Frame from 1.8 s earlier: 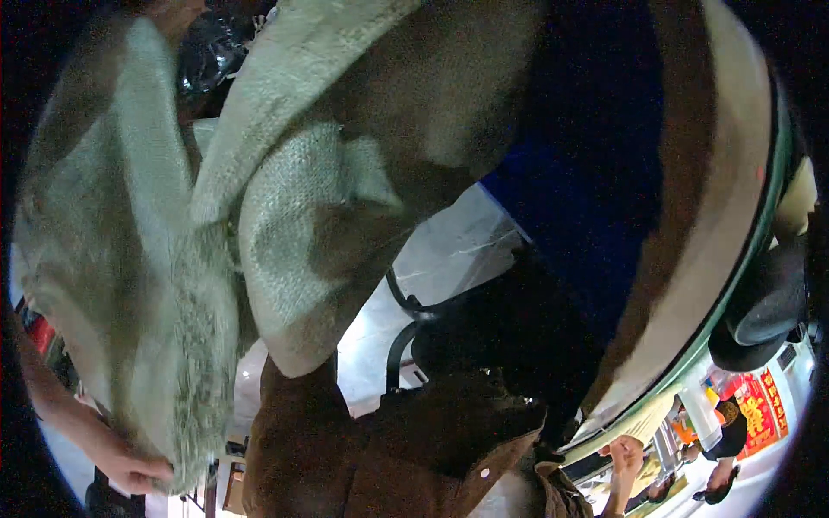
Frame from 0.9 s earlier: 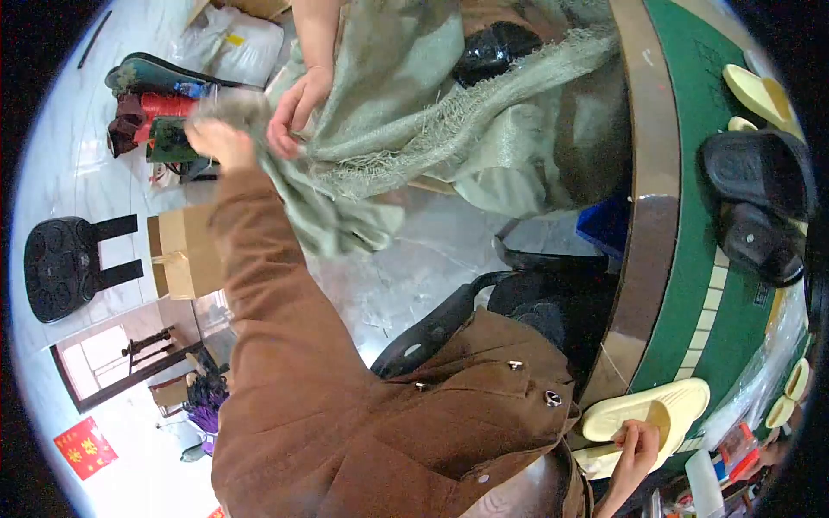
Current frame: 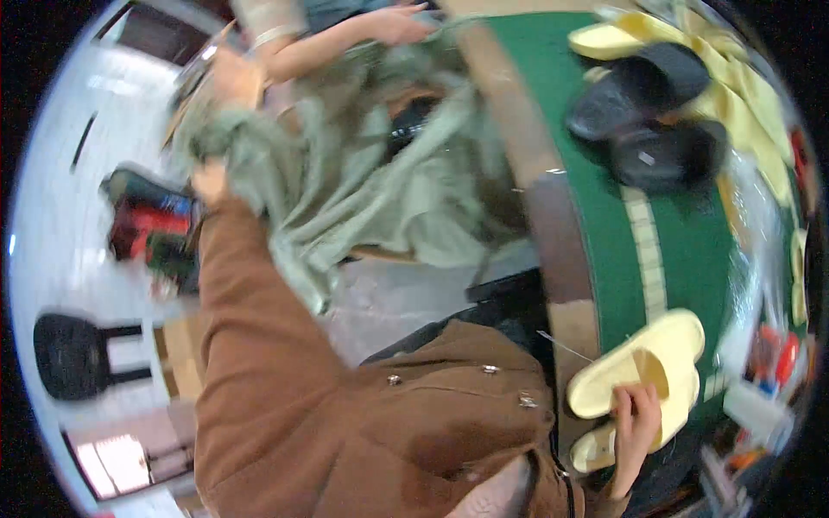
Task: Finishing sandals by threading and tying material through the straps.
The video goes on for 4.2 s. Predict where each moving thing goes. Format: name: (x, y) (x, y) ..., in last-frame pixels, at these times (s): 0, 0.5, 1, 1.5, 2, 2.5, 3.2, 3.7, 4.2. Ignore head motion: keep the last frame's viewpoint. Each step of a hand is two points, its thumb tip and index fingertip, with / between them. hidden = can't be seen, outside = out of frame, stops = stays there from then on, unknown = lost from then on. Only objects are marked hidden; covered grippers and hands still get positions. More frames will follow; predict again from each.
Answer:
green woven sack: (363, 175) (513, 376) stops
yellow sandal (left foot): (635, 361) (635, 361) (631, 363) (625, 374) (620, 379) (632, 406) (632, 393) (629, 403) (633, 430)
yellow sandal (right foot): (635, 427) (647, 428) (641, 458) (623, 434) (623, 436) (628, 453) stops
thin clear plastic tie: (567, 347) (578, 348) (660, 492) (639, 517) outside (647, 456) (680, 456) (638, 450) (613, 434)
left hand: (216, 156)/(209, 156) (329, 71)/(338, 56) (636, 391)/(685, 379) (636, 408)/(666, 418) (636, 414)/(666, 409) (603, 414)/(619, 425) (582, 430)/(619, 429) (589, 424)/(615, 428) (614, 427)/(618, 432)
right hand: (621, 392)/(620, 392) (614, 414)/(616, 409) (620, 477)/(623, 471) (612, 500)/(619, 492) outside (642, 480)/(641, 468) (640, 460)/(640, 447) (632, 463)/(635, 449) (599, 438)/(613, 437)

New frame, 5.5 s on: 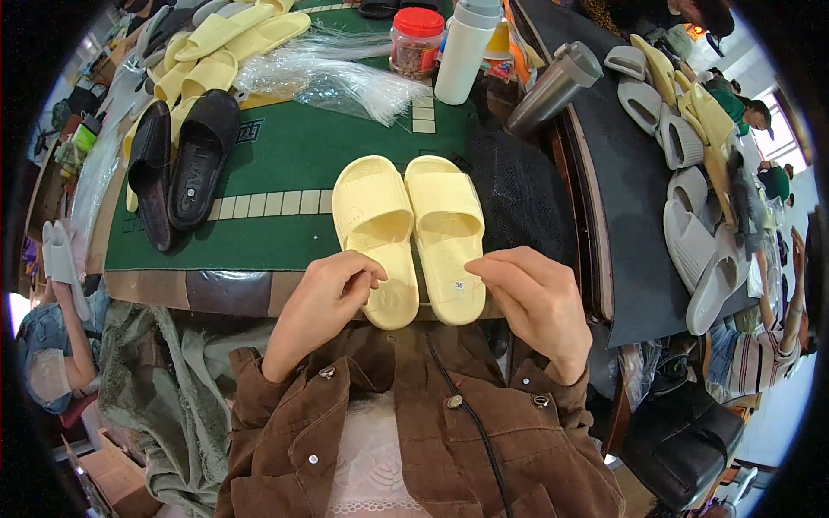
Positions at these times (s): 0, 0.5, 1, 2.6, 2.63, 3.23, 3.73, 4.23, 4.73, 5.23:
thin clear plastic tie: (425, 280) (427, 303) (427, 238) (440, 167) (440, 166) (417, 144) (403, 156) (402, 163) (398, 165) (406, 157)
left hand: (364, 277)/(377, 274) (398, 273)/(378, 227) (429, 240)/(394, 219) (424, 240)/(398, 238) (424, 240)/(399, 238) (425, 239)/(399, 235) (424, 239)/(400, 234) (424, 239)/(400, 236) (425, 237)/(398, 237) (420, 268)/(402, 238)
right hand: (489, 285)/(479, 267) (462, 291)/(453, 278) (450, 252)/(445, 236) (469, 172)/(477, 173) (466, 175)/(477, 176) (444, 140)/(450, 147) (417, 145)/(413, 148) (412, 155)/(416, 153) (401, 159)/(397, 161) (413, 140)/(411, 142)

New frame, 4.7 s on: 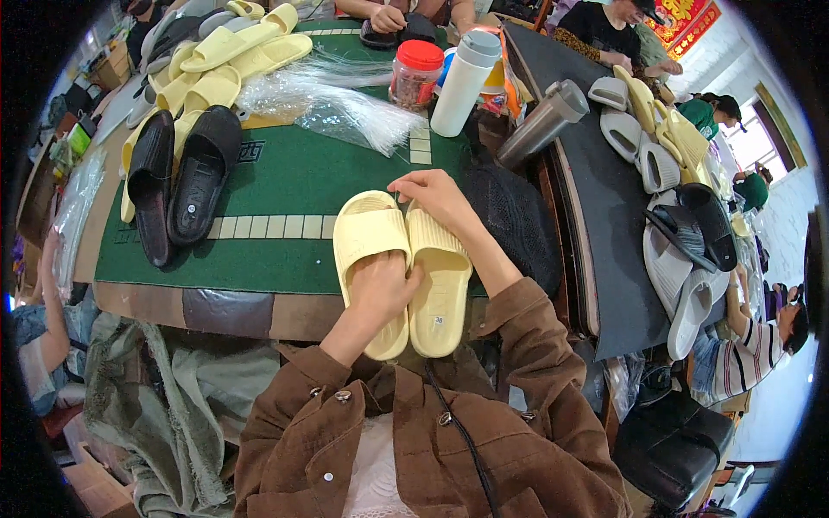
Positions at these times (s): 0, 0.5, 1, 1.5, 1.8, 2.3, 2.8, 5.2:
thin clear plastic tie: (395, 194) (402, 187) (407, 179) (402, 174) (404, 171) (401, 173) (413, 171) (405, 195)
black sandal (left foot): (680, 238) (680, 238) (680, 238) (680, 238) (680, 238) (680, 238) (680, 238) (643, 293)
black sandal (right foot): (709, 224) (709, 224) (709, 224) (709, 224) (709, 224) (709, 224) (709, 224) (643, 233)
left hand: (420, 264)/(393, 263) (420, 293)/(403, 264) (412, 184)/(412, 177) (399, 177)/(398, 174) (405, 179)/(406, 175) (403, 180)/(406, 173) (395, 181)/(403, 178) unknown
right hand: (399, 189)/(393, 190) (411, 171)/(409, 173) (419, 168)/(414, 167) (418, 169)/(410, 163) (417, 169)/(407, 165) (409, 175)/(401, 171) (457, 154)/(434, 155) (653, 319)/(662, 322)

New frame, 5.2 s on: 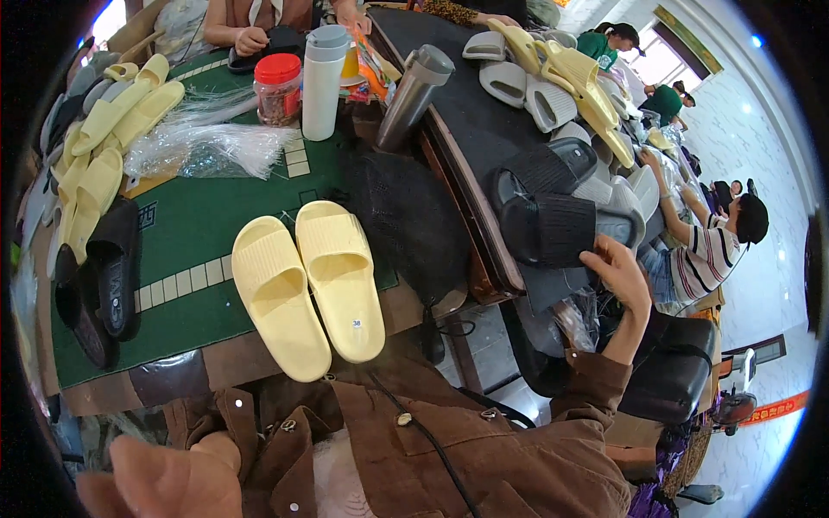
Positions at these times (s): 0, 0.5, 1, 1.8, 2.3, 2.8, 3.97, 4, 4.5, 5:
yellow sandal (left foot): (280, 297) (267, 296) (193, 305) (38, 322) (37, 344) (44, 329) stops
yellow sandal (right foot): (339, 278) (337, 279) (269, 293) (80, 259) (64, 263) (70, 251) (59, 293) stops
black sandal (left foot): (567, 231) (560, 236) (557, 224) (576, 217) (592, 204) (379, 271) (244, 311) (245, 310) (266, 300) (264, 302)
black sandal (right foot): (544, 172) (547, 173) (535, 176) (553, 173) (549, 148) (486, 218) (287, 278) (289, 277) (316, 272) (316, 272)
right hand: (582, 254)/(594, 254) (603, 225)/(593, 181) (603, 194)/(582, 168) (593, 192)/(586, 182) (602, 191)/(603, 168) (398, 259)/(407, 231) (331, 281)/(334, 265) (334, 281)/(337, 265) (379, 221)/(365, 211) (502, 127)/(489, 84)

